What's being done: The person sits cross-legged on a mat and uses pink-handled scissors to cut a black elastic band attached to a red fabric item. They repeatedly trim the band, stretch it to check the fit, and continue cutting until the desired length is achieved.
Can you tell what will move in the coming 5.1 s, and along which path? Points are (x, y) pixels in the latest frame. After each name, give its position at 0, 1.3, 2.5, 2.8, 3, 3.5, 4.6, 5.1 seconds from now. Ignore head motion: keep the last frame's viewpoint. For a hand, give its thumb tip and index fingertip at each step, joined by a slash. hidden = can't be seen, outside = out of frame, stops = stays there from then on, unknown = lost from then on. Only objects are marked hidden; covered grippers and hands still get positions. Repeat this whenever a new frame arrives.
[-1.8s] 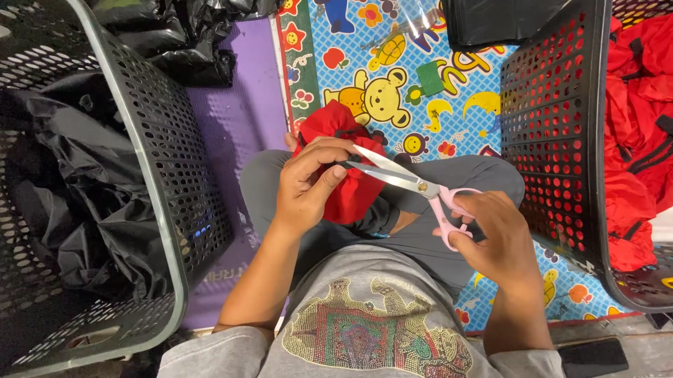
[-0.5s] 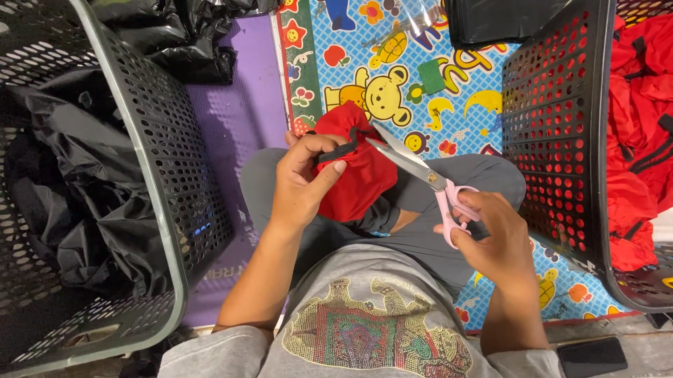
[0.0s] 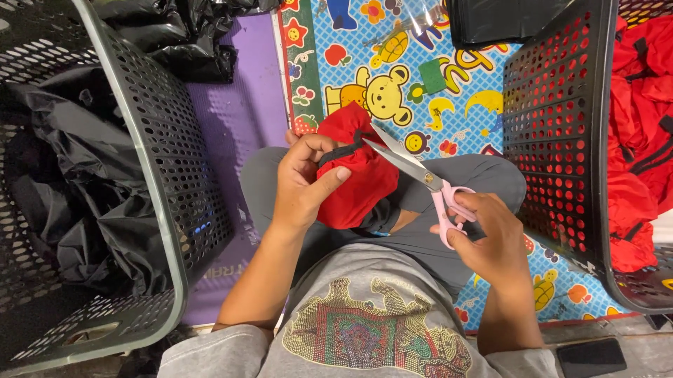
pink-handled scissors: (430, 180) (421, 187) (415, 191) (415, 191) (416, 189) (423, 187) (426, 186) (428, 185)
red fabric item with black elastic band: (353, 171) (345, 169) (315, 133) (303, 132) (304, 132) (305, 133) (299, 137) (300, 137)
left hand: (346, 172)/(333, 158) (344, 167)/(338, 160) (348, 163)/(343, 156) (345, 159)/(342, 155) (346, 159)/(342, 156) (350, 159)/(343, 154) (347, 160)/(345, 156) (348, 168)/(342, 158)
right hand: (446, 227)/(455, 197) (448, 219)/(450, 201) (438, 227)/(443, 204) (438, 225)/(445, 205) (436, 224)/(448, 204) (447, 216)/(451, 204) (453, 216)/(462, 204) (462, 214)/(466, 203)

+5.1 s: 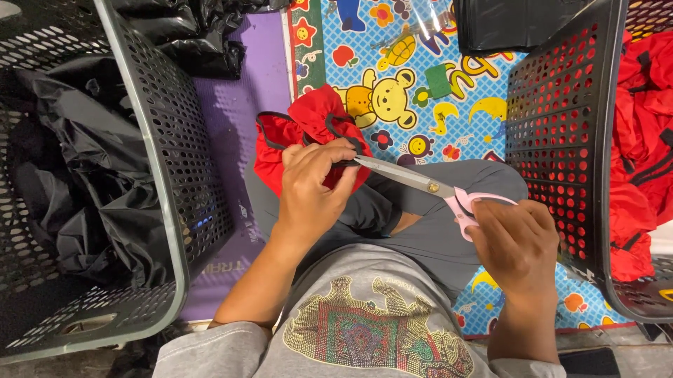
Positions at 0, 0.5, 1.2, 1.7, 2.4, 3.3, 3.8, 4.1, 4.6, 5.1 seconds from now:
pink-handled scissors: (434, 187) (449, 187) (452, 180) (443, 182) (440, 182) (430, 190) (414, 196) (414, 200) (409, 208) (424, 192)
red fabric item with black elastic band: (310, 134) (313, 134) (359, 171) (355, 168) (354, 177) (350, 185) (349, 190) (348, 193) (349, 198) (351, 198)
left hand: (356, 167)/(352, 157) (355, 166)/(352, 156) (343, 160)/(347, 149) (340, 162)/(341, 153) (331, 148)/(338, 141) (344, 157)/(336, 143) (345, 166)/(333, 147) (345, 168)/(333, 156) (342, 173)/(332, 162) (336, 168)/(326, 150)
right hand: (468, 217)/(472, 205) (467, 224)/(482, 210) (471, 219)/(479, 205) (459, 222)/(469, 203) (455, 222)/(464, 205) (449, 232)/(457, 209) (440, 235)/(441, 213) (438, 239)/(439, 215) (435, 252)/(431, 229) (439, 244)/(440, 218)

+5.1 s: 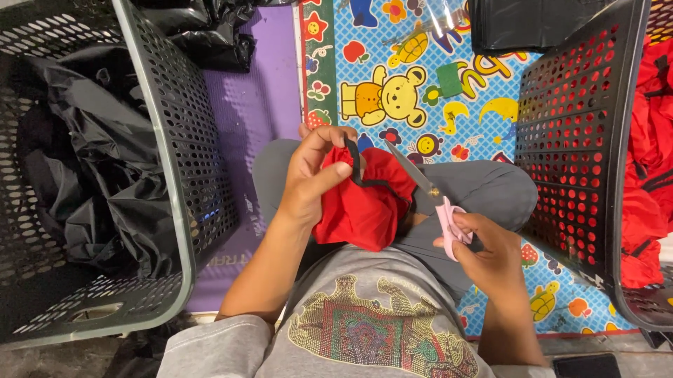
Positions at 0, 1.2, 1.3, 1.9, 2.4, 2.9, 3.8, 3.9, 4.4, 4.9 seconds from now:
pink-handled scissors: (433, 192) (431, 195) (433, 196) (429, 197) (430, 201) (436, 200) (428, 198) (429, 198) (428, 195) (449, 157)
red fabric item with black elastic band: (362, 195) (363, 200) (362, 201) (360, 202) (357, 203) (357, 203) (359, 205) (359, 206) (360, 205) (376, 196)
left hand: (348, 164)/(338, 146) (355, 169)/(356, 147) (356, 169)/(357, 147) (352, 173)/(353, 150) (355, 178)/(351, 137) (349, 176)/(342, 134) (349, 174)/(352, 135) (349, 174)/(352, 134) (352, 174)/(354, 135) (373, 172)/(369, 153)
right hand: (446, 245)/(448, 219) (456, 229)/(459, 215) (459, 227)/(461, 215) (456, 230)/(457, 214) (452, 237)/(454, 217) (458, 235)/(460, 215) (450, 232)/(458, 210) (453, 231)/(460, 210) (457, 227)/(457, 213) (417, 203)/(440, 185)

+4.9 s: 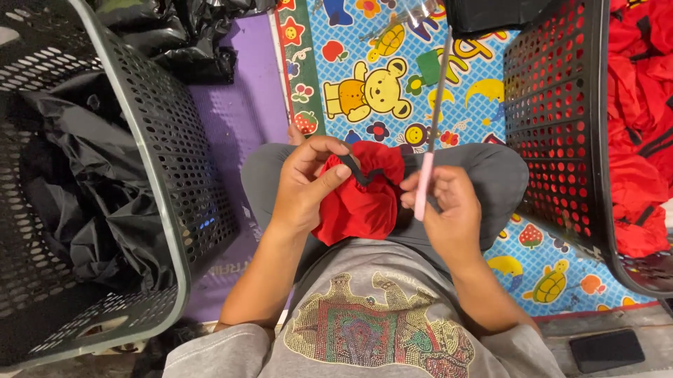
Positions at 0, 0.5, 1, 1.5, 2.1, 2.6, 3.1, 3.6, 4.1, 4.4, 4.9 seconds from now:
pink-handled scissors: (430, 147) (406, 121) (422, 109) (414, 182) (408, 193) (407, 198) (408, 196) (411, 194) stops
red fabric item with black elastic band: (357, 193) (363, 182) (364, 166) (354, 164) (362, 169) (349, 153) (347, 151) (355, 162) (360, 177) stops
left hand: (351, 170)/(346, 151) (365, 176)/(358, 167) (354, 160)/(357, 167) (336, 143)/(327, 158) (345, 157)/(332, 157) (333, 153)/(333, 164) (332, 148)/(335, 164) (340, 153)/(328, 157) (344, 160)/(333, 152) (345, 158)/(336, 147) (350, 160)/(336, 155)
right hand: (403, 195)/(424, 175) (373, 172)/(396, 150) (386, 153)/(409, 142) (408, 222)/(430, 204) (416, 233)/(430, 207) (428, 240)/(433, 218) (428, 236)/(433, 217) (429, 237)/(439, 214) (426, 231)/(440, 203) (427, 232)/(441, 206) (427, 234)/(441, 210)

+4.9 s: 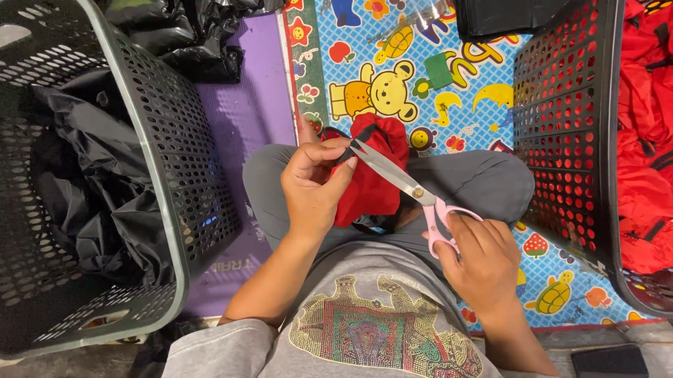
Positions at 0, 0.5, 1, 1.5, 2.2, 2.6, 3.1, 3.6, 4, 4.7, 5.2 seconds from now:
pink-handled scissors: (419, 193) (423, 193) (418, 193) (422, 194) (457, 171) (437, 120) (454, 99) (436, 170) (421, 192) (426, 197) (424, 200)
red fabric item with black elastic band: (368, 173) (367, 171) (365, 172) (365, 172) (361, 165) (359, 150) (381, 168) (366, 155) (360, 158) (350, 159) (349, 163)
left hand: (357, 161)/(343, 155) (359, 162)/(348, 159) (355, 162)/(346, 159) (355, 163)/(346, 160) (346, 154)/(344, 172) (364, 175)/(360, 198) (377, 180)/(358, 146) (361, 162)/(353, 142) (337, 157)/(343, 144) (331, 159)/(346, 154) (328, 159)/(347, 155)
right hand: (432, 236)/(447, 212) (439, 233)/(453, 211) (434, 235)/(448, 211) (437, 236)/(451, 211) (438, 225)/(450, 208) (392, 172)/(410, 160) (396, 150)/(419, 139) (409, 214)/(443, 193) (432, 223)/(445, 204) (445, 233)/(458, 211) (452, 237)/(458, 215)

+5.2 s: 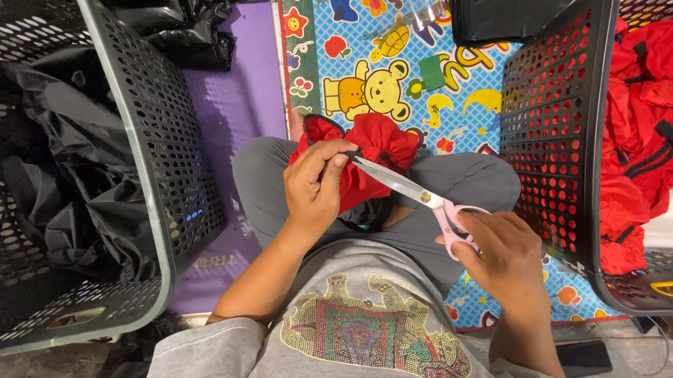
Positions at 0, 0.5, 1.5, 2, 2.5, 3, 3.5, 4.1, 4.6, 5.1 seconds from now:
pink-handled scissors: (426, 197) (422, 196) (433, 187) (440, 151) (422, 117) (425, 114) (428, 110) (428, 157) (410, 198) (406, 198)
red fabric item with black elastic band: (357, 158) (356, 160) (354, 178) (370, 160) (362, 159) (360, 149) (364, 136) (359, 150) (338, 136) (334, 133)
left hand: (337, 152)/(355, 148) (339, 150)/(355, 148) (330, 144)/(346, 150) (367, 175)/(369, 165) (342, 136)/(335, 139) (380, 171)/(377, 163) (367, 165)/(371, 167) (343, 154)/(348, 157) (345, 150)/(347, 153) (350, 158)/(344, 154)
right hand: (452, 235)/(458, 213) (449, 235)/(451, 213) (446, 240)/(457, 205) (413, 202)/(445, 177) (379, 162)/(403, 152) (379, 168)/(401, 152) (379, 168)/(401, 153) (407, 211)/(430, 187) (427, 245)/(437, 217) (421, 244)/(432, 225)

